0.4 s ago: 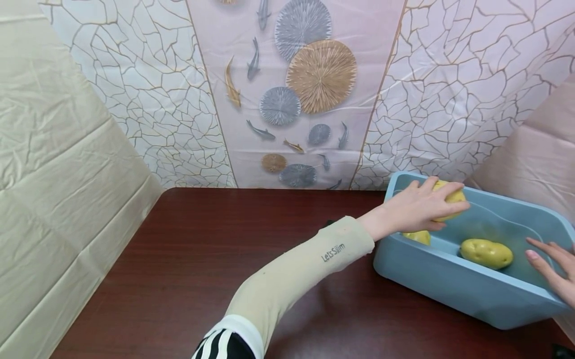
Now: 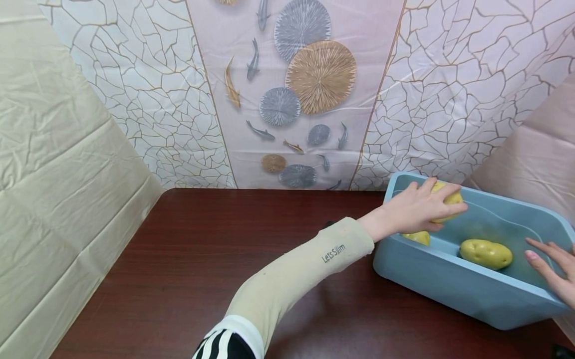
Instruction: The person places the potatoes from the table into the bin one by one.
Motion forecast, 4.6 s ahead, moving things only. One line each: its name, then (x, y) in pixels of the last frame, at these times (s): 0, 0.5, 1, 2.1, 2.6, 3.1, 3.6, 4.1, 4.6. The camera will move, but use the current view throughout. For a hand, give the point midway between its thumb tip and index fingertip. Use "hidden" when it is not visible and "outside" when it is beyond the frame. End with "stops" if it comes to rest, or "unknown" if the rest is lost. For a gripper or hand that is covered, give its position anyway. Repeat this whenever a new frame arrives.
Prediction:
yellow potato: (446, 201) hidden hidden hidden (397, 218) stops
left hand: (459, 218) (454, 217) (451, 218) (434, 230) (411, 229) (391, 234) (376, 245) (362, 249) unknown

